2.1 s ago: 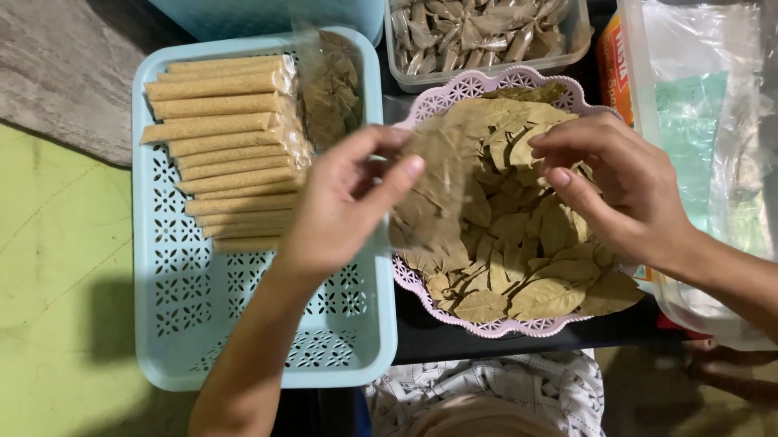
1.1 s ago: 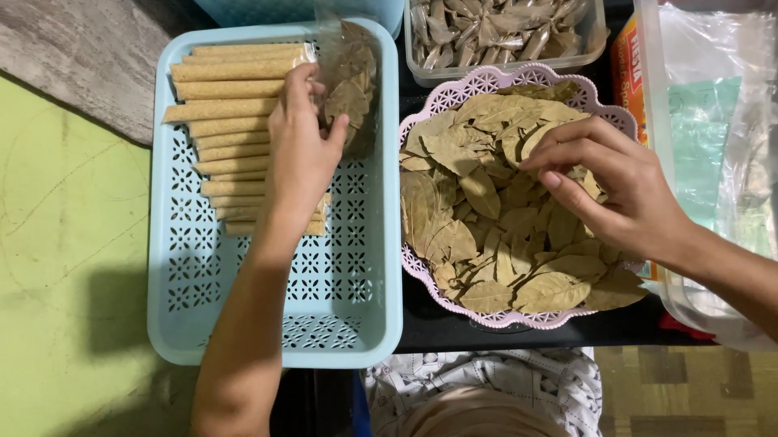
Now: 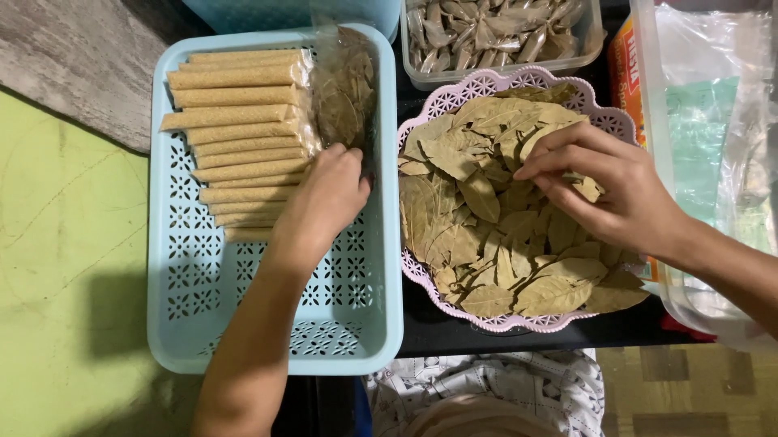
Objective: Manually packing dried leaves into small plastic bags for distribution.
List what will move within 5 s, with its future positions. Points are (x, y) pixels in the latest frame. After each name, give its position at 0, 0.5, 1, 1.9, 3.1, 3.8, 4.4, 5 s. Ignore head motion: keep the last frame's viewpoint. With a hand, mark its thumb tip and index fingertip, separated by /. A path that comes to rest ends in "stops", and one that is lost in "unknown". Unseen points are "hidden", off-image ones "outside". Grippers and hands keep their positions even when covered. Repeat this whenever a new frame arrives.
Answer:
small clear plastic bag: hidden hidden hidden hidden (658, 69) (586, 84) (483, 171) (495, 204)
left hand: (364, 185)/(360, 173) (363, 183)/(363, 170) (378, 146)/(376, 151) (430, 171)/(434, 153) (466, 225)/(489, 200) (477, 197)/(487, 200) (463, 187)/(477, 183) (468, 207)/(476, 189)
right hand: (544, 180)/(523, 176) (543, 178)/(519, 173) (537, 185)/(514, 182) (536, 193)/(511, 185) (670, 63)/(663, 39) (601, 94)/(597, 104) (530, 198)/(514, 183) (545, 177)/(534, 172)

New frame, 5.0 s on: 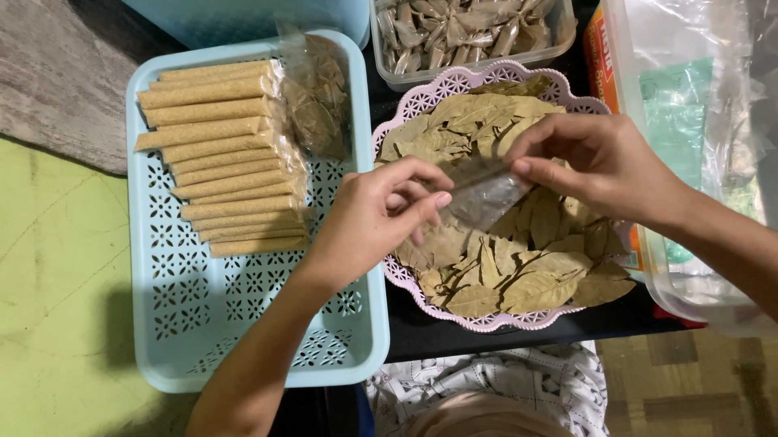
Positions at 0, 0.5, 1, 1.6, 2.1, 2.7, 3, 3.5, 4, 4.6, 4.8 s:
small clear plastic bag: (472, 204) (472, 221) (457, 223) (431, 208) (432, 202) (436, 211) (439, 215) (449, 213) (455, 211) stops
broad dried bay leaf: hidden hidden hidden hidden hidden hidden hidden hidden (533, 127) (517, 145) (516, 158)
left hand: (442, 210)/(448, 191) (459, 227)/(467, 214) (462, 227)/(468, 207) (432, 194)/(429, 190) (433, 199)/(430, 185) (440, 205)/(438, 190) (444, 207)/(441, 189) (452, 210)/(448, 195) (456, 215)/(457, 196) stops
right hand: (521, 172)/(511, 168) (509, 205)/(492, 199) (500, 206)/(497, 201) (522, 153)/(508, 138) (506, 217)/(480, 197) (530, 266)/(528, 245) (526, 204)/(518, 177) (533, 220)/(520, 163) (556, 139)/(559, 118) (551, 152)/(554, 114) (551, 156)/(547, 126)

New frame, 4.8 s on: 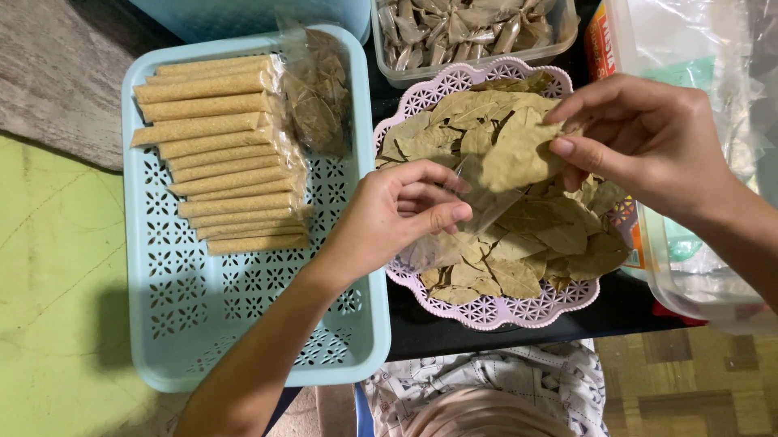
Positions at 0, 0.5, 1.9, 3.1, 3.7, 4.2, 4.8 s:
broad dried bay leaf: (519, 155) (480, 194) (449, 222) (446, 232) hidden hidden hidden
pale dried bay leaf: hidden hidden (555, 195) (544, 130) (482, 202) (452, 227) hidden
left hand: (462, 217)/(465, 195) (467, 216)/(472, 191) (454, 198)/(466, 179) (458, 209)/(468, 183) (467, 216)/(476, 184) (465, 209)/(472, 183) (464, 210)/(469, 180)
right hand: (555, 154)/(552, 123) (530, 183)/(526, 144) (542, 188)/(533, 152) (577, 120)/(604, 86) (512, 199)/(511, 187) (543, 145)/(526, 136) (530, 230)/(517, 176)

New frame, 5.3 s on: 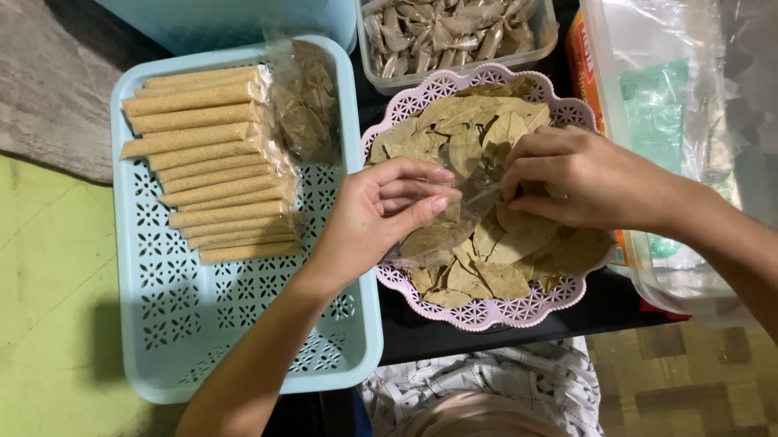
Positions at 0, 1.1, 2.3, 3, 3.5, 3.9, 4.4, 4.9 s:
small clear plastic bag: (447, 211) (446, 214) (461, 229) (456, 231) (453, 228) (454, 227) (456, 222) (459, 201)
yellowish dried bay leaf: hidden (524, 152) (512, 178) (499, 184) (488, 195) (466, 218) (458, 217) (452, 206)
left hand: (446, 210)/(449, 181) (444, 213)/(447, 181) (460, 233)/(465, 204) (454, 224)/(462, 195) (454, 218)/(460, 196) (453, 223)/(462, 197) (460, 229)/(465, 204) (446, 211)/(447, 196)
right hand: (512, 207)/(508, 194) (541, 155)/(519, 127) (533, 187)/(542, 141) (530, 162)/(526, 145) (521, 180)/(524, 162) (496, 209)/(493, 198) (505, 195)/(494, 188) (545, 147)/(530, 127)

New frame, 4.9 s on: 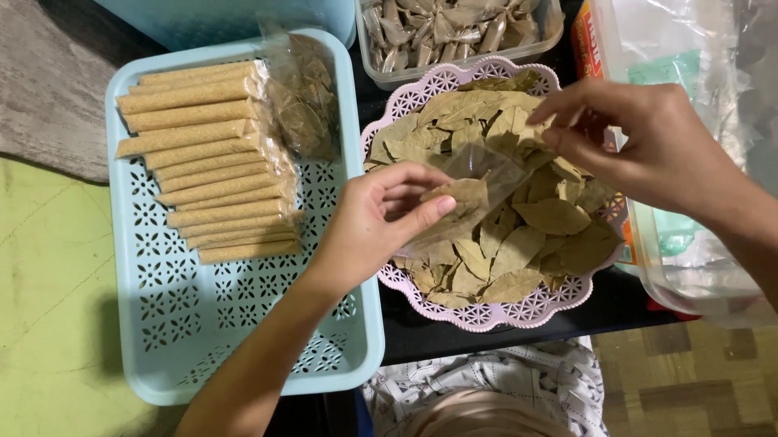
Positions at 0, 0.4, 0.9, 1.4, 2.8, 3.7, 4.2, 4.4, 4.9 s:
small clear plastic bag: (462, 198) (450, 186) (455, 182) (457, 190) (462, 216) stops
large dried bay leaf: hidden hidden hidden (532, 129) (537, 131) (540, 126) (537, 133) (526, 148) (516, 148)
left hand: (448, 209)/(449, 193) (436, 199)/(439, 167) (437, 201)/(440, 174) (442, 206)/(445, 182) (454, 220)/(459, 200) stops
right hand: (551, 141)/(536, 120) (517, 180)/(500, 164) (515, 169)/(497, 111) (554, 130)/(544, 102) (536, 155)/(580, 70) (557, 125)/(593, 66) (553, 134)/(584, 71) (551, 148)/(573, 88) (543, 150)/(563, 108)

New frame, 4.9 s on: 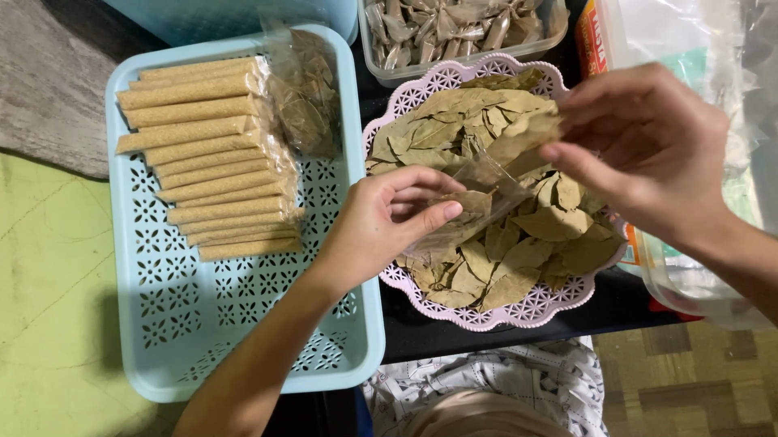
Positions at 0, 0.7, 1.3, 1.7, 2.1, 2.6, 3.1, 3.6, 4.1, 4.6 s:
small clear plastic bag: (464, 209) (459, 221) (428, 172) (428, 179) (424, 176) (425, 173) (424, 176) (427, 172) (430, 176) (447, 199)
large dried bay leaf: (520, 146) (478, 200) hidden hidden hidden hidden hidden hidden hidden hidden
narrow dried bay leaf: hidden hidden hidden hidden hidden hidden hidden hidden (490, 123) (542, 106)
left hand: (456, 215)/(461, 196) (460, 225)/(472, 201) (422, 179)/(421, 151) (421, 178)/(420, 152) (417, 176)/(416, 151) (417, 172)/(416, 149) (417, 175)/(416, 155) (414, 172)/(416, 153) (421, 183)/(422, 162) (441, 203)/(445, 178)
right hand: (547, 148)/(569, 106) (503, 193)/(503, 181) (507, 158)/(483, 127) (498, 178)/(495, 158) (485, 206)/(457, 169) (475, 208)/(459, 144) (474, 204)/(454, 147) (476, 195)/(476, 159) (515, 147)/(518, 107) (535, 133)/(535, 119)

